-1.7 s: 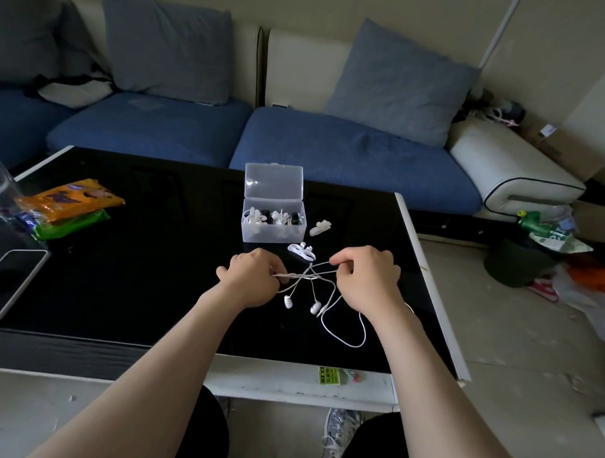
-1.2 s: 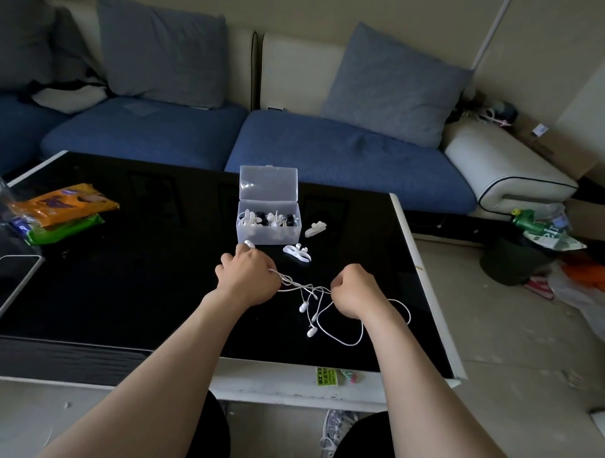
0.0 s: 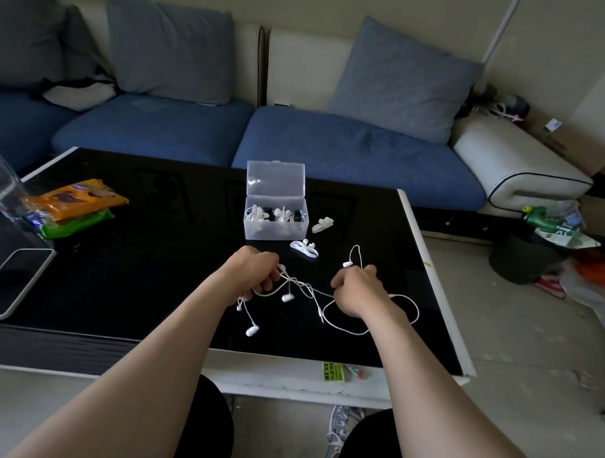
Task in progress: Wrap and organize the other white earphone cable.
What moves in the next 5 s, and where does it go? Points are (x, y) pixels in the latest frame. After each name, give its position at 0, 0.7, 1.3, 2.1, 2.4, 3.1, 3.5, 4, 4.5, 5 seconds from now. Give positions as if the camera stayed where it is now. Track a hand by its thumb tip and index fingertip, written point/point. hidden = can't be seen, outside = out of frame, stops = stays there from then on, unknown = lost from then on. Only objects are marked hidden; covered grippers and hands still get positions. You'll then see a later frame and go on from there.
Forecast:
white wired earphones: (326, 307) (319, 311) (322, 297) (319, 296) (319, 295) (315, 298) stops
white wired earphones: (274, 288) (268, 284) (270, 281) (276, 278) (267, 270) (275, 282) (280, 283) (289, 284) (290, 286) (285, 277)
left hand: (270, 268)/(275, 281) (269, 274)/(293, 274) (287, 258)/(296, 262) (251, 251)/(260, 254) (244, 246)/(258, 252) (286, 246)/(282, 253) (282, 258)/(291, 253) (290, 265)/(289, 261) (290, 276)/(293, 253) (282, 250)/(283, 258)
right hand: (340, 289)/(333, 282) (312, 289)/(293, 287) (308, 254)/(301, 262) (332, 257)/(324, 247) (318, 253)/(309, 254) (295, 259)/(299, 253) (292, 255)/(294, 254) (294, 253)/(291, 254) (309, 251)/(293, 248) (320, 245)/(306, 248)

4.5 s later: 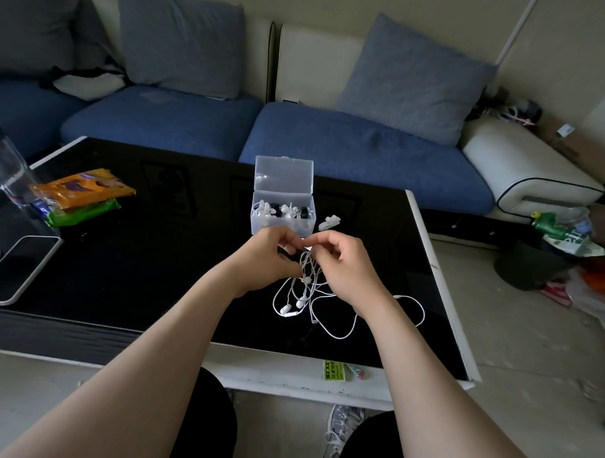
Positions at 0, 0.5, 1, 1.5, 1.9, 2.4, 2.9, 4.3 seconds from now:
white wired earphones: (320, 296) (321, 295) (322, 296) (324, 297) (324, 297) (322, 302) (329, 293) (343, 284)
white wired earphones: (298, 283) (293, 274) (295, 277) (291, 278) (293, 282) (284, 268) (284, 272) (298, 261)
left hand: (298, 273)/(301, 250) (291, 247)/(291, 254) (292, 237)/(293, 239) (273, 259)/(289, 247) (287, 263)/(280, 290) (257, 237)/(252, 248) (249, 263)/(239, 262) (281, 245)/(277, 266)
right hand: (318, 248)/(302, 245) (329, 243)/(315, 245) (306, 255)/(308, 258) (314, 260)/(321, 279) (321, 257)/(318, 269) (294, 276)/(298, 266) (338, 258)/(333, 265) (380, 228)/(370, 218)

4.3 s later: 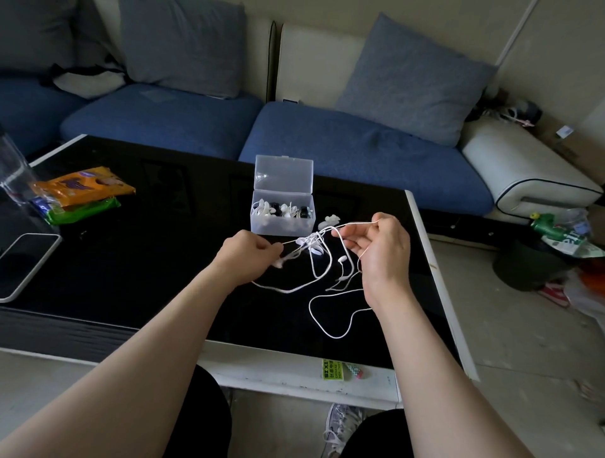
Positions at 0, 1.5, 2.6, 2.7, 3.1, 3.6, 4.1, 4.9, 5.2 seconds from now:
white wired earphones: (342, 283) (339, 286) (342, 294) (339, 293) (329, 294) (327, 292) stops
white wired earphones: (298, 260) (292, 273) (281, 271) (282, 273) (295, 281) (292, 281) (292, 282) (298, 281) (296, 278)
left hand: (280, 244)/(277, 265) (304, 268)/(283, 259) (289, 226)/(288, 223) (287, 230)/(294, 228) (297, 239)/(305, 245) (295, 241)/(297, 249) (300, 240)/(296, 245) (305, 241)/(317, 233) (308, 242)/(307, 235)
right hand: (379, 228)/(369, 217) (374, 227)/(368, 213) (356, 235)/(347, 242) (348, 244)/(337, 243) (314, 245)/(306, 245) (314, 246)/(309, 246) (310, 238)/(307, 243) (318, 239)/(310, 247) (324, 236)/(315, 241)

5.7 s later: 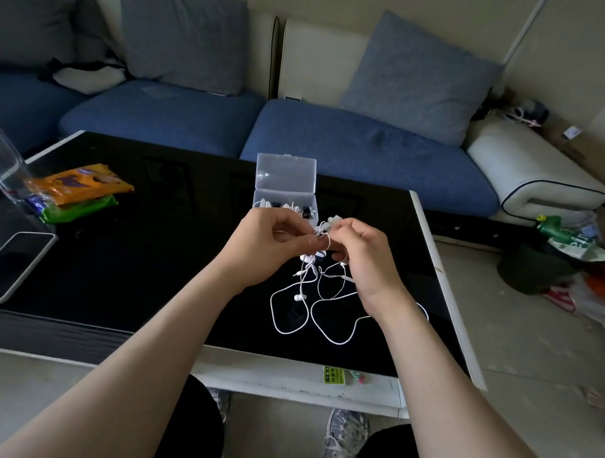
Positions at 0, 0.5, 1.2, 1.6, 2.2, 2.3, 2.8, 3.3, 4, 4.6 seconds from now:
white wired earphones: (301, 279) (294, 277) (293, 283) (296, 282) (300, 280) (299, 280) (293, 283) (294, 280) (280, 280) (291, 280)
left hand: (320, 242)/(310, 237) (304, 230)/(305, 244) (301, 240)/(299, 248) (302, 234)/(306, 242) (295, 235)/(308, 236) (294, 236)/(308, 238) (303, 232)/(305, 250) (300, 228)/(308, 242) (318, 223)/(315, 241) (307, 226)/(312, 241)
right hand: (330, 230)/(324, 240) (326, 236)/(320, 248) (307, 249)/(310, 261) (312, 239)/(316, 254) (322, 236)/(319, 238) (321, 236)/(318, 238) (312, 247)/(315, 242) (318, 237)/(317, 235) (325, 228)/(319, 227) (320, 234)/(320, 234)

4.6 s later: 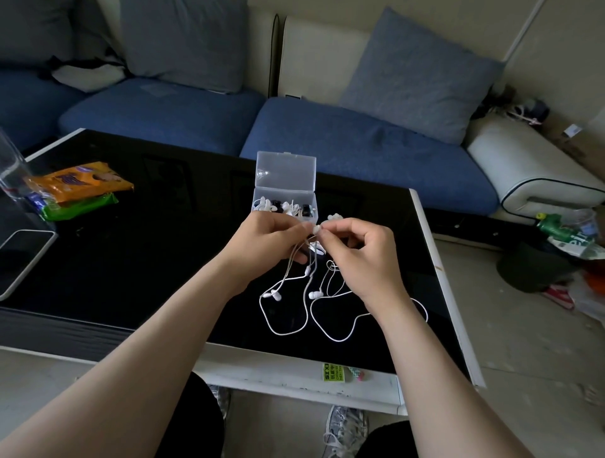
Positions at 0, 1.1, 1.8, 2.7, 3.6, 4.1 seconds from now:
white wired earphones: (331, 293) (334, 295) (342, 293) (352, 300) (346, 296) (342, 299)
white wired earphones: (290, 277) (269, 253) (246, 288) (234, 273) stops
left hand: (307, 224)/(311, 239) (270, 214)/(275, 212) (249, 265)/(228, 241) (317, 257)/(316, 250) (354, 244)/(358, 263) (350, 219)/(362, 225)
right hand: (320, 231)/(320, 231) (337, 252)/(317, 232) (351, 259)/(330, 229) (414, 309)/(406, 298) (367, 243)/(366, 237) (357, 242)/(344, 241)

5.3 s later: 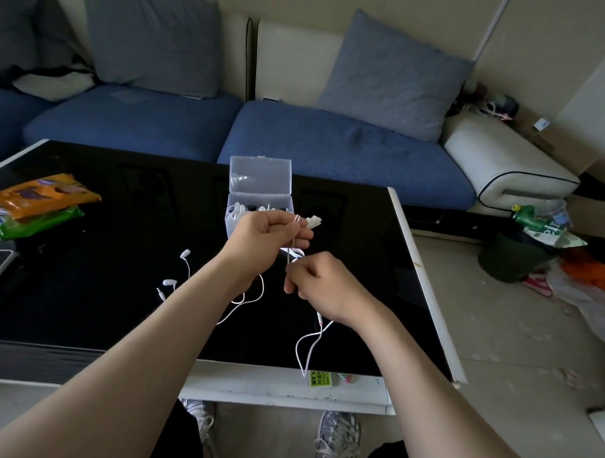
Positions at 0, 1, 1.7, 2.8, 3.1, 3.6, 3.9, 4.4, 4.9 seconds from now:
white wired earphones: (307, 302) (297, 277) (296, 258) (288, 237) (300, 227) (281, 208) (289, 214) (302, 209) (285, 212)
left hand: (293, 226)/(302, 226) (280, 203)/(288, 209) (284, 194)/(295, 194) (277, 197)/(286, 195) (290, 217)/(302, 230) (272, 186)/(285, 188) (276, 204)/(292, 215) (303, 199)/(315, 199) (275, 205)/(292, 215)
right hand: (292, 265)/(288, 293) (288, 225)/(282, 243) (297, 223)/(288, 239) (289, 228)/(283, 243) (311, 200)/(307, 220) (286, 226)/(275, 241) (294, 215)/(288, 233) (309, 200)/(302, 213) (299, 212)/(293, 231)

